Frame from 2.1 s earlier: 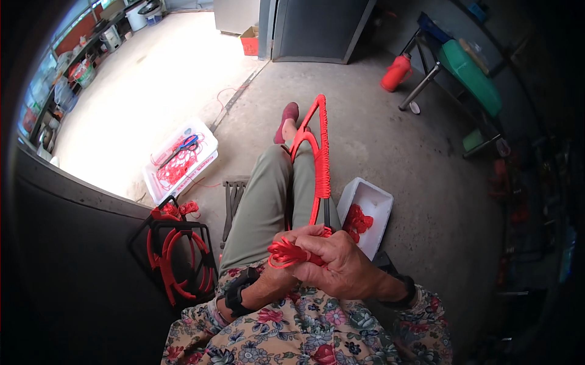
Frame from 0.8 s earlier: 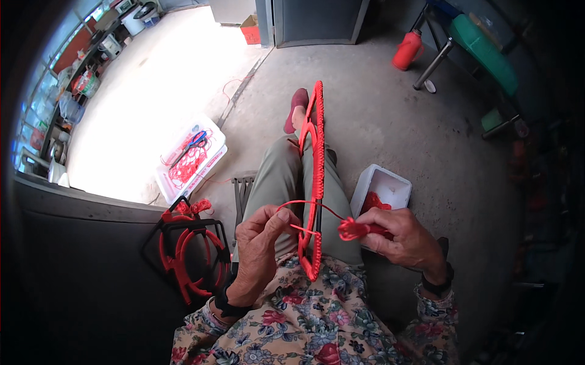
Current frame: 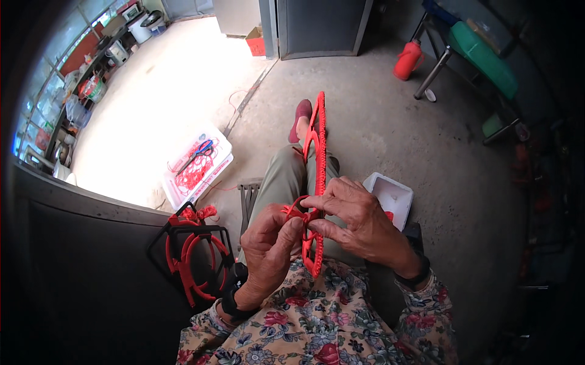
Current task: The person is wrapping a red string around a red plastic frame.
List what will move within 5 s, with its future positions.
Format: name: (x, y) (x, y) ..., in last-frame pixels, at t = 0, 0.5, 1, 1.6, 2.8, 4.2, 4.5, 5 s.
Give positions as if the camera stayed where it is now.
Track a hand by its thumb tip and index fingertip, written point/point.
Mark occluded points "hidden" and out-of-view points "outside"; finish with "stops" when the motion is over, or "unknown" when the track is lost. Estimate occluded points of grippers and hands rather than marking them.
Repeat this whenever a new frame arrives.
bundle of red string: (303, 216) (473, 174) (436, 262) (480, 273) (319, 196) (439, 245) (488, 248) (187, 343)
left hand: (296, 220)/(298, 226) (305, 214)/(317, 219) (316, 213)/(341, 219) (315, 224)/(327, 229) (299, 209)/(300, 207) (324, 236)/(331, 233) (328, 239)/(337, 230) (333, 240)/(333, 232)
right hand: (318, 223)/(317, 204) (483, 185)/(466, 195) (426, 278)/(436, 266) (459, 286)/(471, 281) (342, 217)/(341, 212) (431, 256)/(437, 242) (460, 260)/(465, 268) (206, 350)/(217, 338)

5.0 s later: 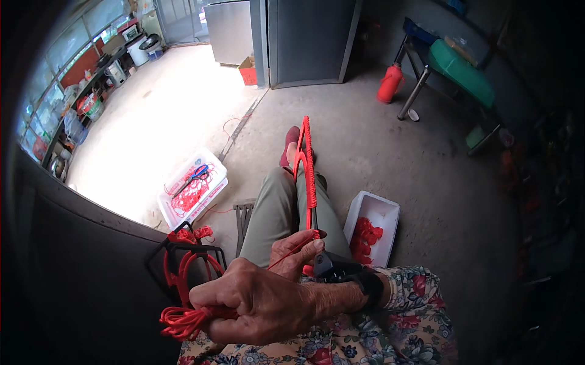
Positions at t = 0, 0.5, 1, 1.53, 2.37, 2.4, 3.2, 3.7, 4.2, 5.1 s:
bundle of red string: (192, 320) (324, 181) (319, 227) (300, 213) (401, 274) (407, 272) (307, 199) (305, 202) (310, 219) (379, 241)
left hand: (322, 242)/(322, 237) (285, 217)/(290, 219) (294, 222)/(302, 226) (295, 217)/(298, 224) (306, 216)/(329, 220) (307, 217)/(329, 221) (294, 208)/(291, 194) (295, 219)/(298, 221) (313, 233)/(315, 232) (316, 231)/(326, 231)
right hand: (210, 327)/(221, 315) (313, 210)/(322, 178) (310, 234)/(310, 223) (305, 222)/(305, 206) (407, 282)/(412, 281) (412, 283)/(415, 282) (324, 197)/(325, 186) (327, 226)/(322, 220) (323, 235)/(314, 223) (390, 245)/(395, 252)

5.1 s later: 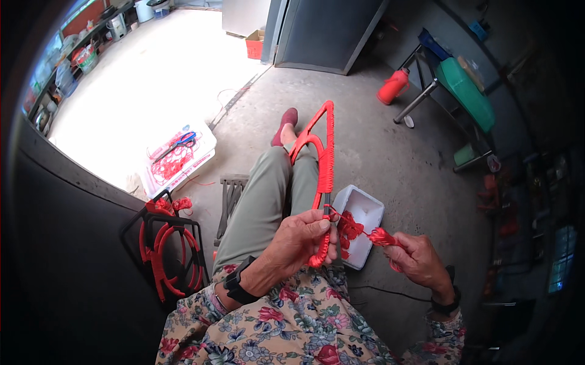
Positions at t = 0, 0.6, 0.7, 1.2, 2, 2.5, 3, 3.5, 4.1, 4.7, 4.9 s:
bundle of red string: (383, 239) (277, 248) (266, 246) (388, 156) (319, 206) (312, 197) (429, 172) (429, 246) (323, 189) (317, 179) (319, 179)
left hand: (326, 220)/(333, 222) (320, 231)/(322, 220) (321, 236)/(318, 220) (316, 203)/(317, 206) (313, 206)/(307, 211) (303, 195)/(300, 196) (297, 192)/(306, 202) (326, 208)/(342, 214) (299, 195)/(298, 186) (305, 207)/(304, 205) (315, 211)/(315, 213)
right hand: (395, 245)/(396, 252) (288, 272)/(274, 253) (281, 270)/(267, 250) (375, 180)/(374, 165) (321, 217)/(327, 213) (329, 203)/(330, 185) (432, 185)/(410, 183) (433, 248)/(422, 249) (350, 182)/(344, 176) (327, 215)/(328, 207) (328, 219)/(325, 207)

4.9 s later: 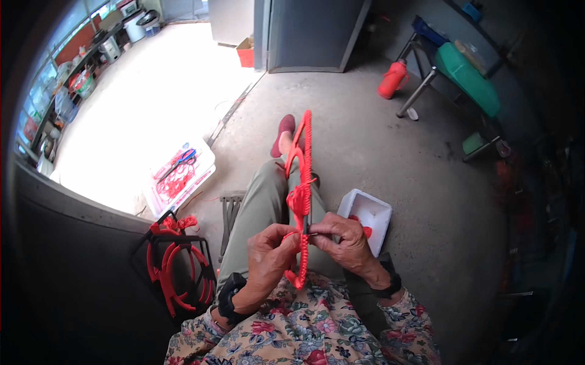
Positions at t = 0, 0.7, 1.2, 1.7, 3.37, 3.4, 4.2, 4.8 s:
bundle of red string: (298, 201) (336, 221) (399, 199) (372, 245) (440, 114) (449, 115) (310, 238) (306, 221)
left hand: (296, 235)/(298, 236) (300, 240)/(312, 239) (297, 236)/(311, 242) (290, 227)/(309, 234) (315, 230)/(311, 228) (312, 228)/(310, 229) (289, 237)/(287, 240) (278, 229)/(276, 228)
right hand: (312, 240)/(307, 229) (334, 238)/(330, 218) (403, 227)/(380, 219) (382, 273)/(345, 246) (452, 96)/(434, 98) (471, 90)/(459, 91) (297, 243)/(298, 227) (324, 229)/(316, 217)

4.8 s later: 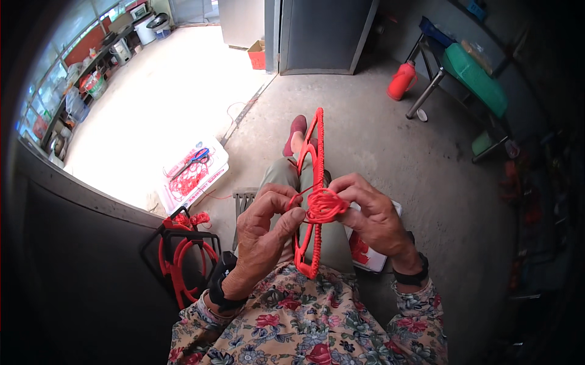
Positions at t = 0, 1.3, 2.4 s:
bundle of red string: (324, 204) (348, 193) (306, 207)
left hand: (297, 211)/(295, 211) (296, 215)/(298, 207) (313, 228)/(315, 230)
right hand: (341, 212)/(334, 200) (366, 199)/(363, 186) (324, 233)/(325, 226)

